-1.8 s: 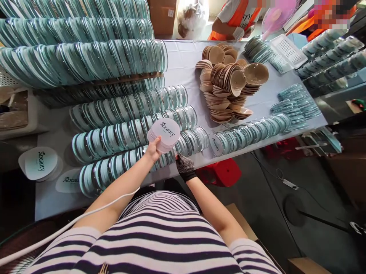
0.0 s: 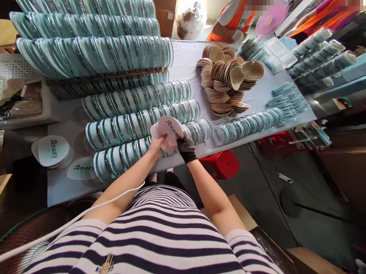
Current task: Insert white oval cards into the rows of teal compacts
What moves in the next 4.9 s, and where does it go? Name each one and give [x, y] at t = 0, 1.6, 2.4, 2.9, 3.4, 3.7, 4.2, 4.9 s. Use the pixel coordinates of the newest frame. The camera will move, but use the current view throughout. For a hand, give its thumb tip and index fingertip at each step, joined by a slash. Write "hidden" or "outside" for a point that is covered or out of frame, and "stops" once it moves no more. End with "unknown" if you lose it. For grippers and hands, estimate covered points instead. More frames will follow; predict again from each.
stack of white oval cards: [164, 133] [160, 128] [146, 128] [146, 128] [146, 130] [148, 131] [129, 130] [130, 132]
white oval card: hidden [163, 124] [168, 166] [162, 150] hidden hidden hidden hidden
white oval card: hidden hidden [148, 125] [148, 125] [148, 126] [151, 128] [162, 143] [150, 157]
left hand: [167, 133]/[164, 130] [159, 130]/[156, 125] [144, 130]/[143, 127] [145, 131]/[143, 127] [144, 131]/[142, 129] [147, 133]/[144, 129] [128, 133]/[126, 129] [128, 134]/[127, 131]
right hand: [180, 135]/[180, 132] [177, 133]/[177, 129] [172, 171]/[171, 166] [165, 156]/[166, 156] [159, 156]/[157, 158] [164, 131]/[163, 124] [166, 151]/[168, 149] [152, 163]/[154, 162]

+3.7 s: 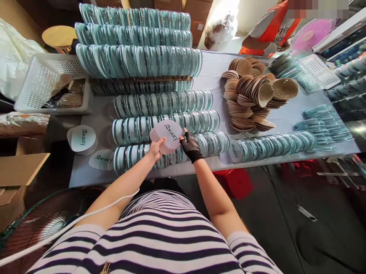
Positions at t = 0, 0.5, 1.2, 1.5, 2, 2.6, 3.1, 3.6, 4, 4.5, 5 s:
stack of white oval cards: [166, 136] [149, 132] [149, 134] [150, 134] [151, 135] [133, 135] [136, 136] [137, 137] [138, 137] [129, 143] [122, 138]
white oval card: [169, 133] [178, 150] [163, 161] hidden hidden hidden hidden hidden hidden hidden hidden
white oval card: hidden [151, 129] [151, 131] [152, 131] [154, 132] [160, 165] [153, 166] hidden hidden hidden hidden
white oval card: hidden hidden hidden hidden hidden [136, 131] [138, 133] [140, 134] [140, 134] [136, 140] [145, 179]
left hand: [165, 137]/[163, 133] [148, 135]/[146, 131] [148, 136]/[147, 133] [148, 136]/[147, 133] [150, 137]/[147, 133] [132, 136]/[131, 134] [135, 137]/[134, 134] [136, 138]/[134, 135] [135, 139]/[134, 135] [133, 144]/[132, 139] [120, 139]/[119, 137]
right hand: [182, 139]/[182, 131] [182, 159]/[183, 157] [165, 167]/[166, 167] [163, 169]/[163, 168] [170, 141]/[171, 136] [164, 171]/[167, 163] [154, 176]/[154, 169] [154, 166]/[155, 165] [148, 167]/[146, 169] [143, 147]/[145, 135] [149, 188]/[150, 177]

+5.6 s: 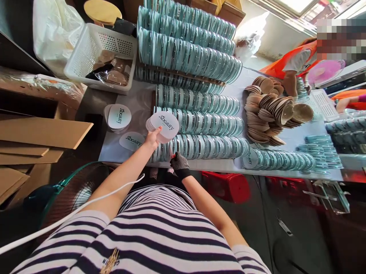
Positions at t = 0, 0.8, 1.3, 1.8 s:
stack of white oval cards: [162, 126] [164, 127] [158, 126] [151, 125]
white oval card: [165, 123] [166, 124] [167, 124] [167, 165]
right hand: [173, 158]/[171, 158] [171, 150]/[172, 151] [172, 134]/[173, 125] [170, 175]/[169, 164]

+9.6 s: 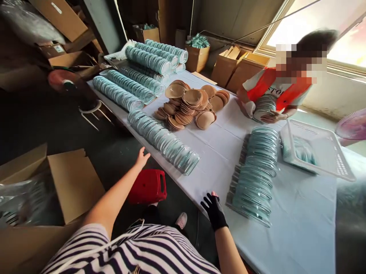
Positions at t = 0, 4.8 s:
long row of teal compacts: [130, 86] [125, 70]
left hand: [149, 154]/[145, 147] [118, 75]/[118, 78]
right hand: [213, 195]/[212, 192] [155, 95]/[154, 98]

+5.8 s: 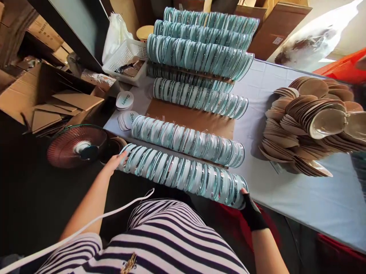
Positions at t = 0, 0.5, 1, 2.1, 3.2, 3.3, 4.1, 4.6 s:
long row of teal compacts: [183, 175] [184, 141] [183, 141] [168, 125] [169, 126] [172, 127] stops
long row of teal compacts: [188, 142] [188, 121] [188, 113] stops
left hand: [128, 151]/[129, 156] [136, 123]/[136, 129] unknown

